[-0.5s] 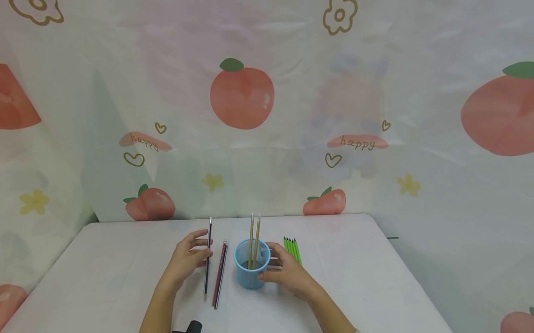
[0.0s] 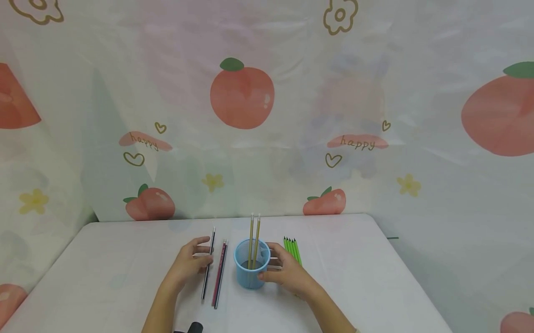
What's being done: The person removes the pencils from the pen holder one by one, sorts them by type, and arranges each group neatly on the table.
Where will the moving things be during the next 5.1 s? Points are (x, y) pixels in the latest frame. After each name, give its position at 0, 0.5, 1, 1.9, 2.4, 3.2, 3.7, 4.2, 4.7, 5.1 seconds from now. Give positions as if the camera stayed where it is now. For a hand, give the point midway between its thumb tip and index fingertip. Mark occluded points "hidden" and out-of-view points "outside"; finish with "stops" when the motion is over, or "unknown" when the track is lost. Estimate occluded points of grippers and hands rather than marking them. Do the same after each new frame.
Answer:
dark blue striped pencil: (209, 265) (209, 272) (208, 279) stops
yellow pencil with white eraser: (251, 241) (251, 241) (251, 241) (251, 241) (251, 241) (242, 240) (236, 236) (233, 234) (232, 233) (228, 231)
left hand: (221, 247) (222, 255) (224, 255) (240, 237) (261, 243) (252, 238) (245, 232) (243, 231) (241, 230) (237, 228)

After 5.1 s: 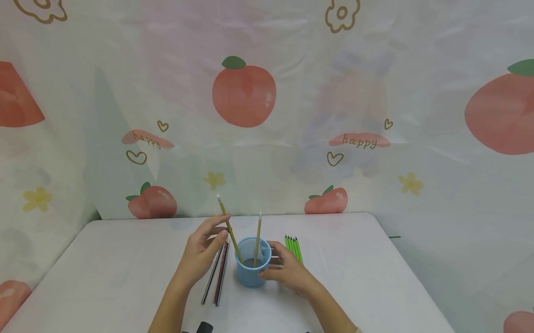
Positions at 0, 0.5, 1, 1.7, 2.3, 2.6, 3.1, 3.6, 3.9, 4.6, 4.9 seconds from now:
yellow pencil with white eraser: (229, 228) (223, 226) (220, 227) (207, 230) (205, 234) (204, 236) (205, 241) (204, 248) (204, 252) (205, 261) (204, 265)
left hand: (238, 225) (232, 221) (229, 219) (217, 218) (209, 217) (209, 220) (211, 224) (215, 229) (217, 232) (220, 242) (220, 245)

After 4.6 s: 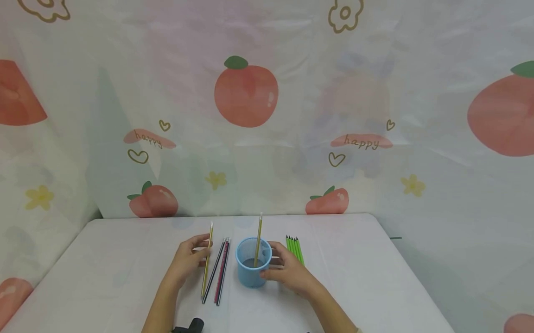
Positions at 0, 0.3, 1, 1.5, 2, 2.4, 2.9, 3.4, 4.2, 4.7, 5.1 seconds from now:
yellow pencil with white eraser: (207, 261) (206, 265) (211, 279) stops
yellow pencil with white eraser: (259, 240) (259, 240) (259, 240) (259, 240) (259, 240) (259, 240) (258, 239) (252, 240) (240, 232) (237, 230) (235, 230)
left hand: (221, 241) (221, 245) (221, 247) (227, 240) (242, 236) (260, 241) (270, 246) (265, 243) (253, 231) (249, 228) (245, 225)

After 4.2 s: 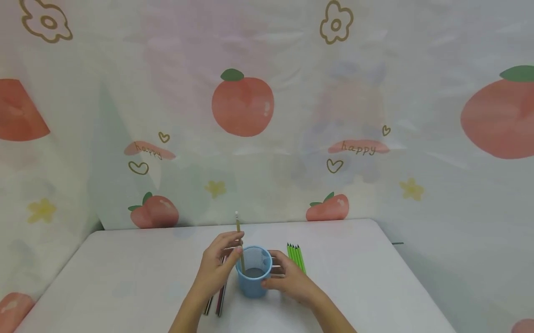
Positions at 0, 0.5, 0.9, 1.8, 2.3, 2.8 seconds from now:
yellow pencil with white eraser: (240, 241) (237, 239) (234, 239) (221, 239) (215, 239) (208, 243)
left hand: (253, 240) (249, 237) (244, 234) (229, 227) (221, 224) (216, 226)

